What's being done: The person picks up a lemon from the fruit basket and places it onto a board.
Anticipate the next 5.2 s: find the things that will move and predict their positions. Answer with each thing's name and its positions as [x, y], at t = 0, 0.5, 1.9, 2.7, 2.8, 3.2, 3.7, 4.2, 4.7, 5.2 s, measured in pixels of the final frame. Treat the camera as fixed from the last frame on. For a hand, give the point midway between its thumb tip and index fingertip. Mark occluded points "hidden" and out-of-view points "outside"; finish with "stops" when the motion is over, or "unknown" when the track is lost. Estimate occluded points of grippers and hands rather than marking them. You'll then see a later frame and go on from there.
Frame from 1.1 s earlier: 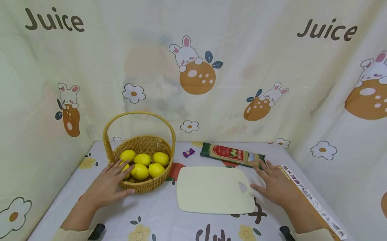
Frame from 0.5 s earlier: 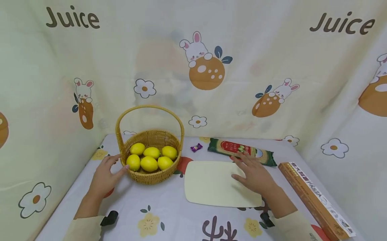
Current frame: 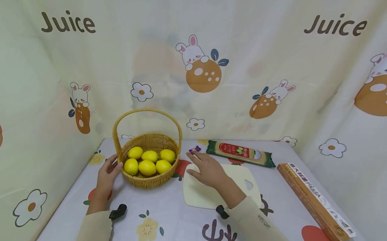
yellow lemon: [163, 167] [163, 167] [160, 167] [158, 162] [158, 161] [165, 157] [179, 157] [189, 163] [194, 165] [195, 165]
right hand: [194, 161] [166, 160] [165, 167] [162, 160] [163, 159] [168, 156] [183, 156] [193, 161] [198, 163] [200, 163]

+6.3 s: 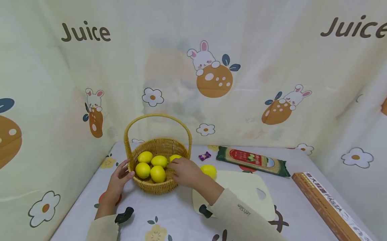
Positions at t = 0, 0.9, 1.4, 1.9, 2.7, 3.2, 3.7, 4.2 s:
yellow lemon: [158, 174] [156, 174] [159, 174] [165, 169] [185, 163] [210, 164] [228, 169] [230, 173]
right hand: [177, 170] [162, 170] [165, 171] [172, 167] [192, 162] [215, 163] [233, 167] [235, 170]

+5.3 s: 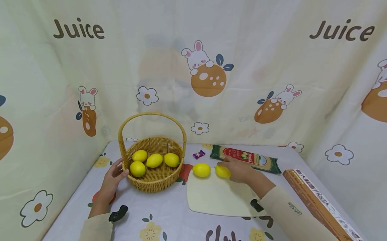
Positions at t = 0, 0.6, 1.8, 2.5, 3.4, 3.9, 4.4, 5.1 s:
yellow lemon: [137, 169] [137, 169] [137, 169] [137, 170] [148, 172] [156, 165] [169, 162] [200, 160]
right hand: [229, 170] [214, 166] [154, 165] [147, 168] [154, 170] [163, 164] [174, 161] [203, 159]

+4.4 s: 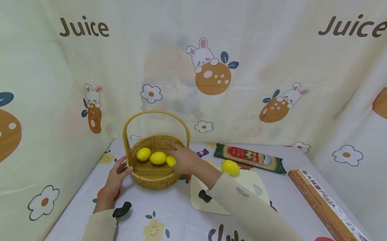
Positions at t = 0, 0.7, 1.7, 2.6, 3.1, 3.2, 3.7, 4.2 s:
yellow lemon: [172, 161] [203, 159] [245, 160] [253, 172] [254, 173] [254, 173] [256, 172] [259, 175]
right hand: [177, 160] [207, 158] [247, 160] [254, 170] [256, 172] [256, 172] [258, 172] [249, 163]

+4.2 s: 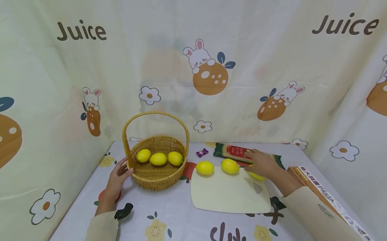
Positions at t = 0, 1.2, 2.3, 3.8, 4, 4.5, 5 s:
yellow lemon: [175, 158] [175, 158] hidden [172, 161] [178, 165] [191, 178] [200, 189]
right hand: [249, 161] [182, 160] [176, 155] [178, 159] [183, 162] [196, 175] [205, 185]

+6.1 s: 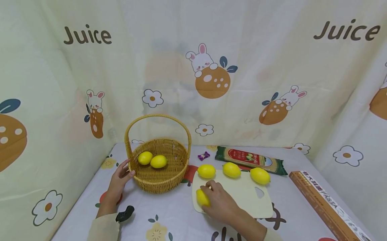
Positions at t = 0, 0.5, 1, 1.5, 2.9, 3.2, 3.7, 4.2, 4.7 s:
yellow lemon: [158, 161] [158, 161] [158, 161] [158, 161] [157, 162] [159, 163] [163, 163] [173, 162] [180, 164]
right hand: [207, 196] [200, 192] [176, 174] [168, 163] [165, 160] [167, 158] [170, 160] [179, 160] [186, 163]

